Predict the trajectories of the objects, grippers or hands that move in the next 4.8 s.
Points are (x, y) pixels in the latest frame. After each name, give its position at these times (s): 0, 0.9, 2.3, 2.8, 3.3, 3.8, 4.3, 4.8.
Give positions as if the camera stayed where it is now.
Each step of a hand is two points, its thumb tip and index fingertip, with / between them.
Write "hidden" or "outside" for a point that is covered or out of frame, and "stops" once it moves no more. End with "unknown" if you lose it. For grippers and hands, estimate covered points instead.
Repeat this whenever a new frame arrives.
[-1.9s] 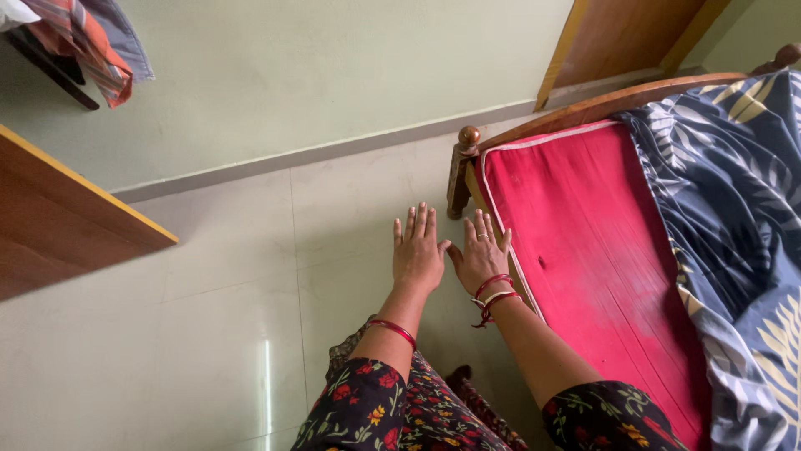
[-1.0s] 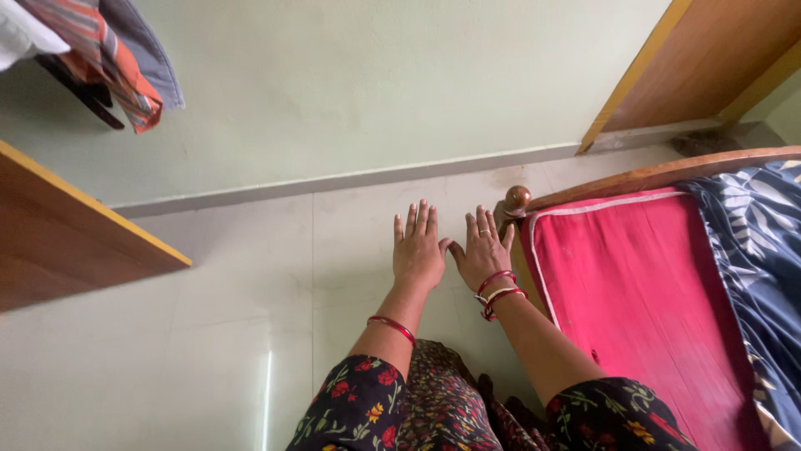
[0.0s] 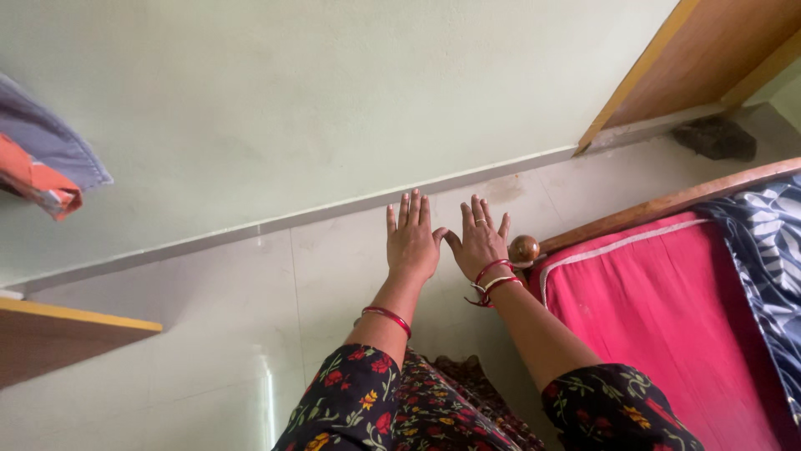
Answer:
left hand: (444, 226)/(423, 196) (476, 129)/(470, 99) (611, 103)/(623, 77) (646, 83)/(664, 59) (657, 58)/(673, 41) (706, 57)/(722, 39) (773, 53)/(790, 32) outside
right hand: (446, 232)/(467, 201) (472, 135)/(501, 118) (605, 106)/(647, 105) (642, 90)/(683, 91) (652, 64)/(696, 67) (700, 64)/(744, 67) (765, 61)/outside (796, 58)/outside

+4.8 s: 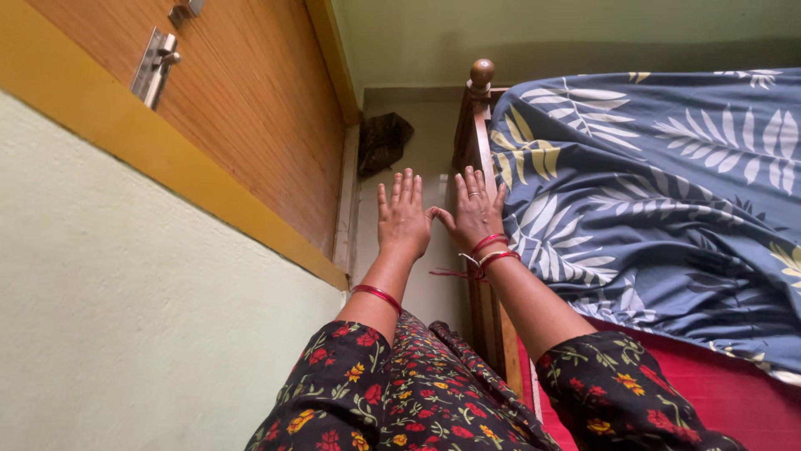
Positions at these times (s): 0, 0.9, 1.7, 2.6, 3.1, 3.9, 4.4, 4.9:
left hand: (436, 207)/(416, 174) (418, 127)/(402, 97) (440, 58)/(426, 33) outside outside outside outside outside
right hand: (434, 210)/(463, 173) (418, 133)/(444, 103) (440, 66)/(462, 42) outside outside outside outside outside

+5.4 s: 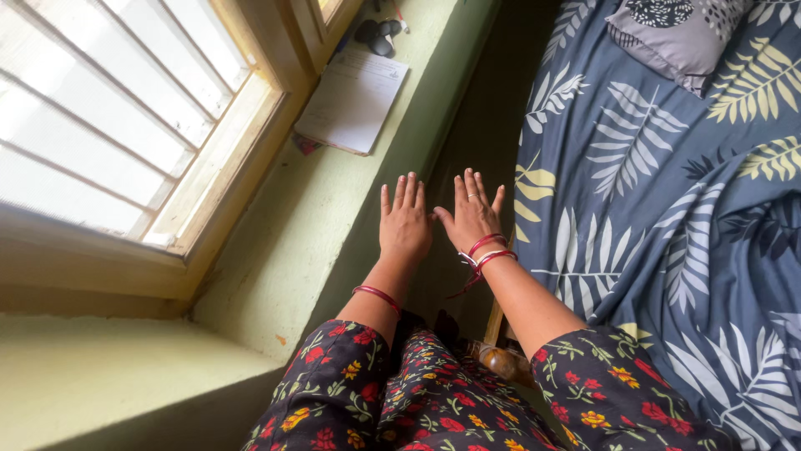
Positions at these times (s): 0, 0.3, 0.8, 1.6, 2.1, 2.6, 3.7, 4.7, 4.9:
right hand: (438, 209)/(460, 176) (452, 185)/(475, 153) (476, 161)/(503, 134) (468, 137)/(496, 116) (495, 116)/(524, 99) (542, 90)/(570, 76) (561, 23)/(589, 11) (600, 2)/outside (618, 7)/(645, 5)

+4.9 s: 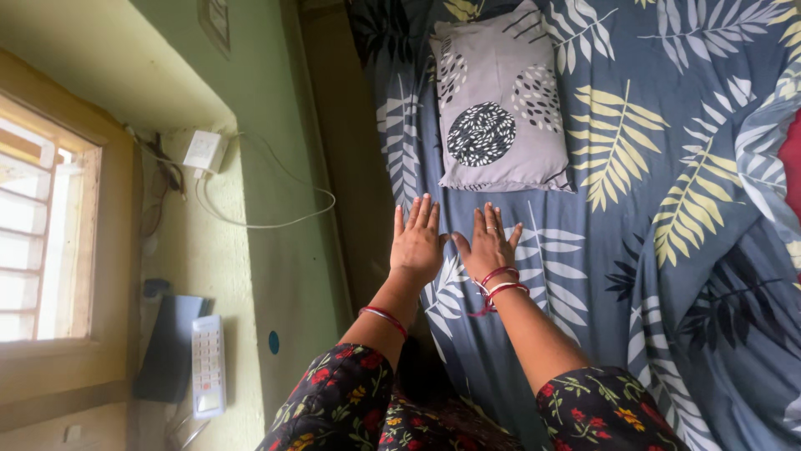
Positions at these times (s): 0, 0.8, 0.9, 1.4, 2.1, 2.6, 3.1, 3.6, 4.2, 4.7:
left hand: (448, 234)/(433, 201) (486, 196)/(478, 166) (484, 188)/(477, 159) (470, 152)/(465, 123) (484, 152)/(483, 126) (491, 136)/(487, 114) (490, 114)/(487, 96) (486, 124)/(486, 97) (483, 145)/(485, 107) (483, 143)/(484, 103)
right hand: (453, 234)/(478, 209) (496, 201)/(524, 183) (496, 195)/(524, 178) (482, 159)/(511, 143) (492, 156)/(522, 146) (497, 157)/(523, 146) (498, 130)/(517, 121) (488, 114)/(497, 102) (502, 112)/(510, 100) (497, 112)/(505, 101)

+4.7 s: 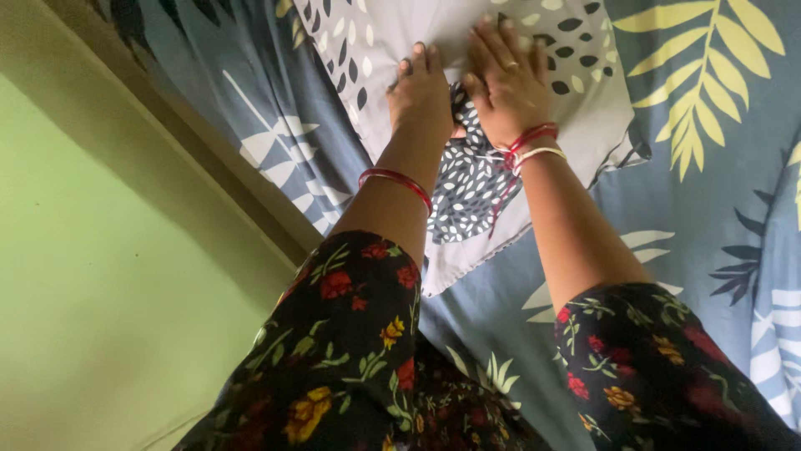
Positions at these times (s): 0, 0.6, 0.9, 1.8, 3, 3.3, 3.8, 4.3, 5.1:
left hand: (458, 135)/(428, 42) (455, 126)/(426, 38) (460, 137)/(428, 48) (465, 137)/(433, 51) (467, 115)/(456, 88) (475, 111)/(456, 89) (465, 121)/(447, 94) (469, 121)/(450, 101) (461, 101)/(439, 58)
right hand: (468, 79)/(474, 36) (470, 60)/(483, 50) (524, 16)/outside (473, 47)/outside (368, 29)/outside outside outside (354, 1)/outside (456, 12)/outside

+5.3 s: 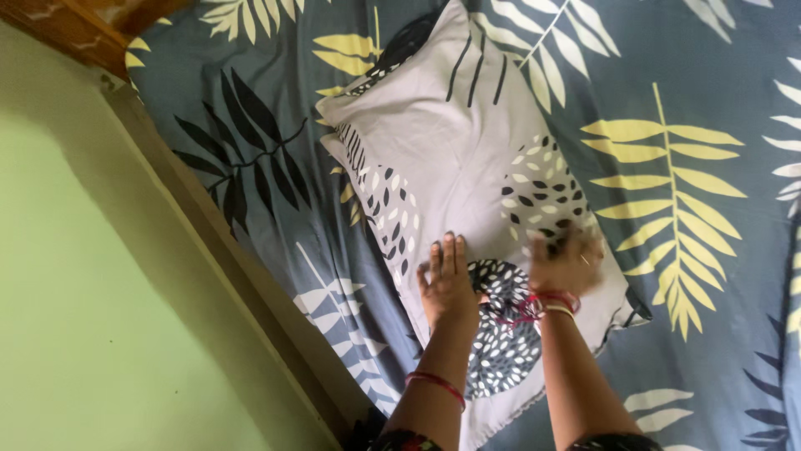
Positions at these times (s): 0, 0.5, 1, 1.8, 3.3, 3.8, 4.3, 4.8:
grey patterned pillow: (466, 210) (466, 210) (466, 205) (469, 207) (724, 308) (566, 289) (519, 261) (521, 264)
left hand: (481, 295)/(455, 235) (491, 325)/(419, 287) (483, 326)/(403, 328) (490, 329)/(447, 347) unknown
right hand: (527, 231)/(568, 216) (553, 282)/(600, 275) (558, 288)/(606, 282) (553, 295)/(596, 284) outside (541, 354)/(524, 242) (670, 248)/outside (654, 311)/outside

